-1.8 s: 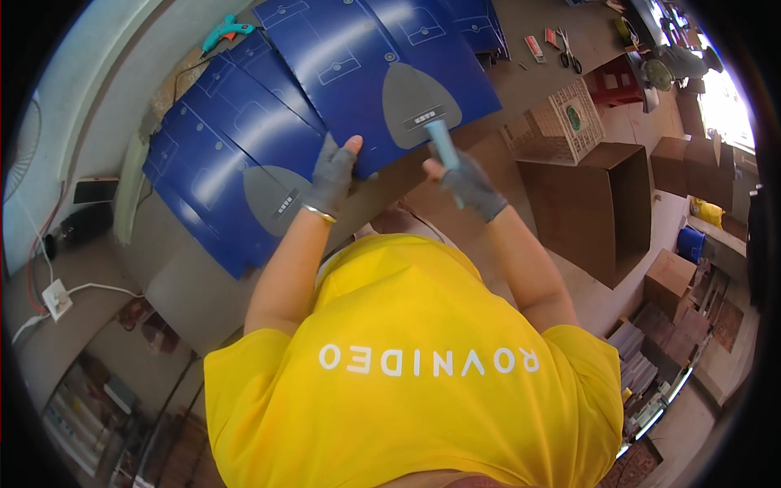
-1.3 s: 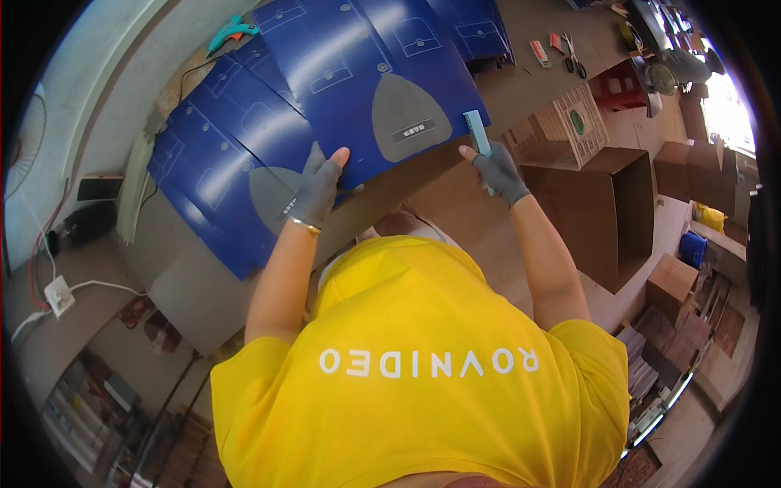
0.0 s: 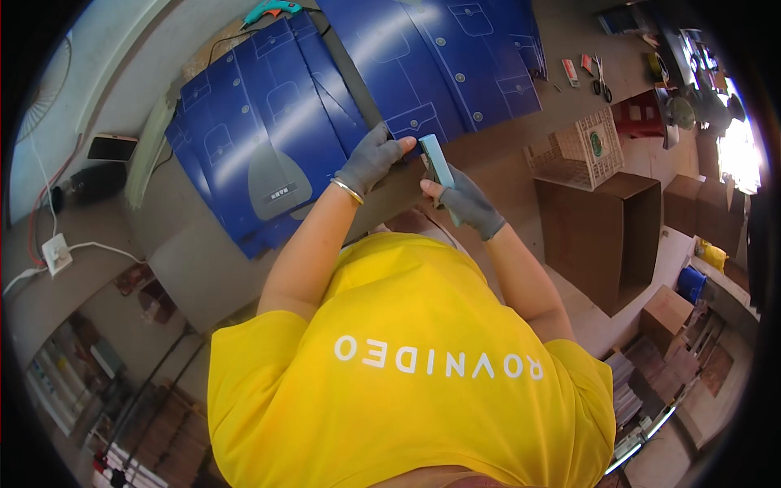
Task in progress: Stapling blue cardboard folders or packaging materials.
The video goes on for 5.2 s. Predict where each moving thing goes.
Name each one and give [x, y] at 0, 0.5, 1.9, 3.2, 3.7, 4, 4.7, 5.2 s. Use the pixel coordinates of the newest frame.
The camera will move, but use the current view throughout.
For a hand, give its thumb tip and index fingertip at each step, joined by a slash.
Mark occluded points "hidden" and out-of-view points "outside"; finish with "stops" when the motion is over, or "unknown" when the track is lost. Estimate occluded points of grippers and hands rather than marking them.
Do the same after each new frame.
light blue stapler: [437, 166] [429, 155] [516, 187] [488, 146] [497, 135] [465, 153] [453, 151] [442, 152]
blue jacket-print cardboard folder: [433, 49] [434, 51] [429, 45] [433, 51] [408, 56] [275, 110] [238, 136] [238, 136]
blue jacket-print cardboard folder: hidden hidden hidden [524, 40] [524, 40] [524, 40] [443, 23] [429, 41]
left hand: [413, 139]/[415, 130] [412, 139]/[412, 124] [375, 99]/[373, 104] [394, 118]/[396, 108] [365, 127]/[362, 114] [242, 195]/[240, 183] [396, 85]/[390, 99] [404, 122]/[411, 126]
right hand: [425, 182]/[421, 173] [417, 176]/[417, 171] [500, 209]/[497, 202] [471, 155]/[474, 157] [478, 147]/[486, 154] [452, 174]/[454, 171] [439, 167]/[440, 158] [428, 167]/[424, 157]

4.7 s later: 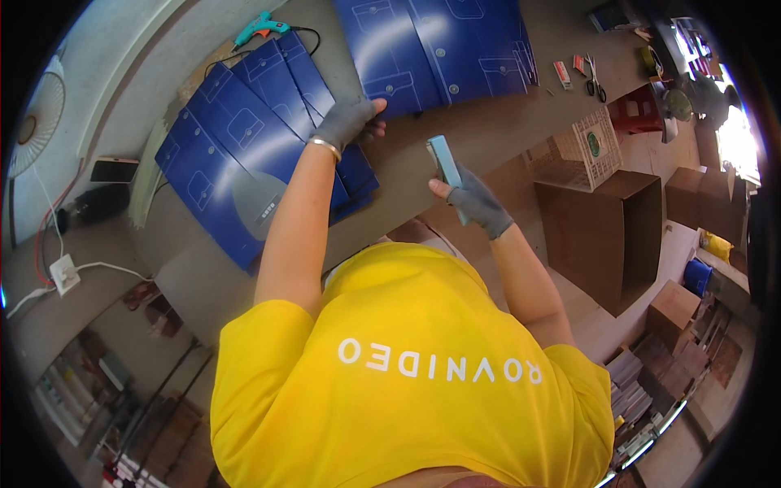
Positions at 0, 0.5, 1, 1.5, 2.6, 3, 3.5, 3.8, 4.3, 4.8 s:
light blue stapler: [445, 165] [433, 167] [426, 170] [504, 142] [503, 193] [468, 201] [436, 180] [473, 163] [499, 156] [477, 175]
blue jacket-print cardboard folder: [427, 37] [413, 58] [417, 67] [418, 69] [436, 100] [417, 79] [415, 75] [420, 73] [410, 80] [256, 139]
left hand: [386, 101]/[380, 115] [394, 139]/[402, 142] [402, 159]/[413, 153] [369, 146]/[372, 139] [400, 170]/[400, 170] [407, 166]/[422, 174] [424, 189]/[424, 176] [391, 152]/[393, 138] [368, 157]/[366, 144] [238, 218]/[224, 203]
right hand: [432, 182]/[433, 172] [420, 183]/[416, 173] [412, 193]/[411, 184] [488, 148]/[491, 157] [488, 205]/[486, 198] [459, 219]/[459, 205] [426, 201]/[423, 200] [455, 172]/[455, 171] [479, 164]/[487, 177] [460, 194]/[462, 188]

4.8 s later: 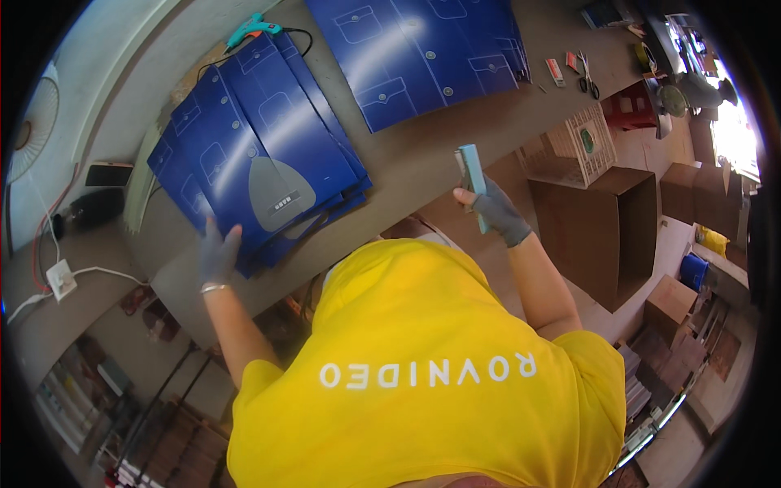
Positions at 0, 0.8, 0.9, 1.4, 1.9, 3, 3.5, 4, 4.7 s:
light blue stapler: [471, 173] [417, 161] [419, 161] [486, 144] [491, 134] [506, 186] [463, 175] [437, 176] [418, 202]
blue jacket-print cardboard folder: [421, 49] [415, 57] [417, 58] [403, 58] [399, 59] [408, 54] [412, 70] [425, 75] [432, 38]
left hand: [233, 220]/[219, 205] [387, 145]/[394, 145] [390, 146]/[398, 145] [356, 132]/[367, 126] [352, 134]/[363, 129] [407, 117]/[401, 134] [420, 148]/[425, 156] [416, 150]/[421, 154] [408, 154]/[436, 170]
right hand: [455, 192]/[456, 186] [405, 181]/[410, 185] [406, 182]/[413, 187] [463, 151]/[465, 148] [476, 144]/[480, 153] [496, 196]/[495, 190] [455, 191]/[452, 182] [428, 194]/[434, 197] [428, 201]/[400, 209]

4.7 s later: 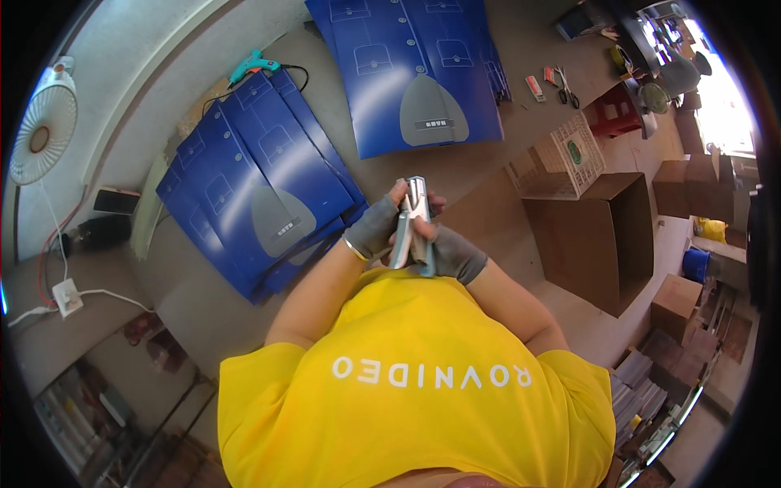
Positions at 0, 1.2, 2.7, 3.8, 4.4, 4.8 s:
light blue stapler: [412, 222] [373, 205] [440, 211] [396, 227] [386, 233] [376, 245]
strip of staples: [524, 105] [524, 105] [521, 104] [510, 133] [427, 196] [418, 210]
left hand: [400, 178]/[427, 191] [383, 246]/[375, 207] [470, 194]/[475, 212] [423, 203]/[427, 223] [412, 214]/[415, 231] [406, 230]/[407, 243]
right hand: [421, 220]/[396, 230] [411, 191]/[413, 167] [520, 113]/[515, 106] [508, 136]/[510, 126] [439, 197]/[435, 189] [422, 216]/[418, 209]

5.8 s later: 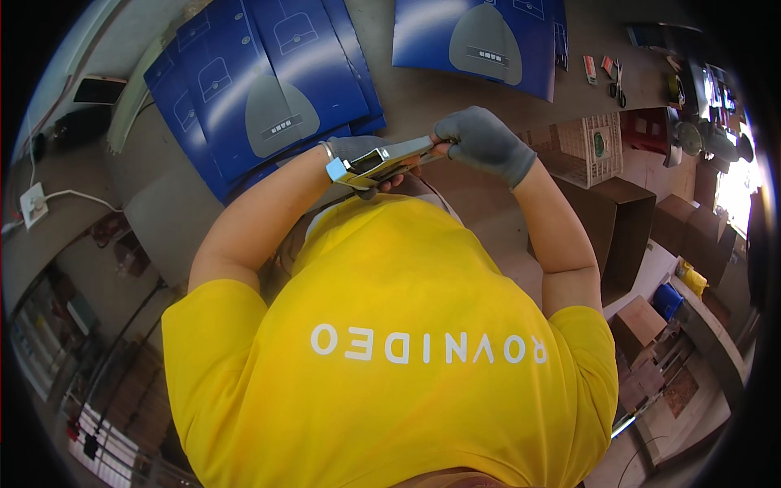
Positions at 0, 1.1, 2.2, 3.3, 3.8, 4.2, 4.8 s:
light blue stapler: [381, 162] [416, 148] [402, 125] [445, 122] [443, 110] [513, 122] [492, 123]
blue jacket-print cardboard folder: [476, 27] [476, 27] [476, 27] [478, 14] [474, 24] [468, 24] [418, 14]
left hand: [414, 160]/[412, 174] [403, 130]/[395, 151] [417, 163]/[386, 132] [427, 69]/[428, 76] [425, 81]/[435, 90] [400, 74]/[404, 70] [334, 77]/[332, 60]
right hand: [440, 152]/[435, 141] [438, 132]/[421, 84] [383, 199]/[391, 114] [426, 139]/[430, 131] [426, 127]/[426, 133] [492, 123]/[490, 128] [476, 132]/[478, 141]

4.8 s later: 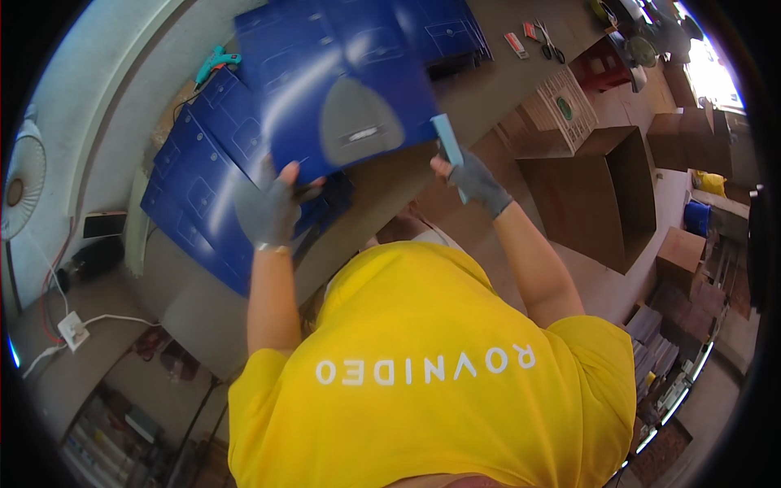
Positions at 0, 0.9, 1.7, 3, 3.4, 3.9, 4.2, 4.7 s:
light blue stapler: [448, 144] [412, 152] [442, 135] [500, 139] [469, 131] [422, 151] [467, 122] [446, 130]
blue jacket-print cardboard folder: [339, 79] [205, 178] stops
blue jacket-print cardboard folder: [442, 27] [377, 41] [373, 63] [371, 41] [370, 49] [373, 65] [361, 72] [322, 102]
left hand: [294, 166]/[288, 150] [347, 102]/[342, 115] [348, 136]/[351, 130] [370, 112]/[365, 128] [405, 106]/[414, 106] [385, 132]/[392, 132] [358, 140]/[357, 134] [305, 175]/[289, 161]
right hand: [437, 160]/[444, 166] [403, 171]/[402, 163] [427, 147]/[431, 147] [489, 155]/[489, 152] [463, 147]/[458, 137] [418, 172]/[430, 175] [455, 133]/[459, 136] [436, 147]/[449, 152]

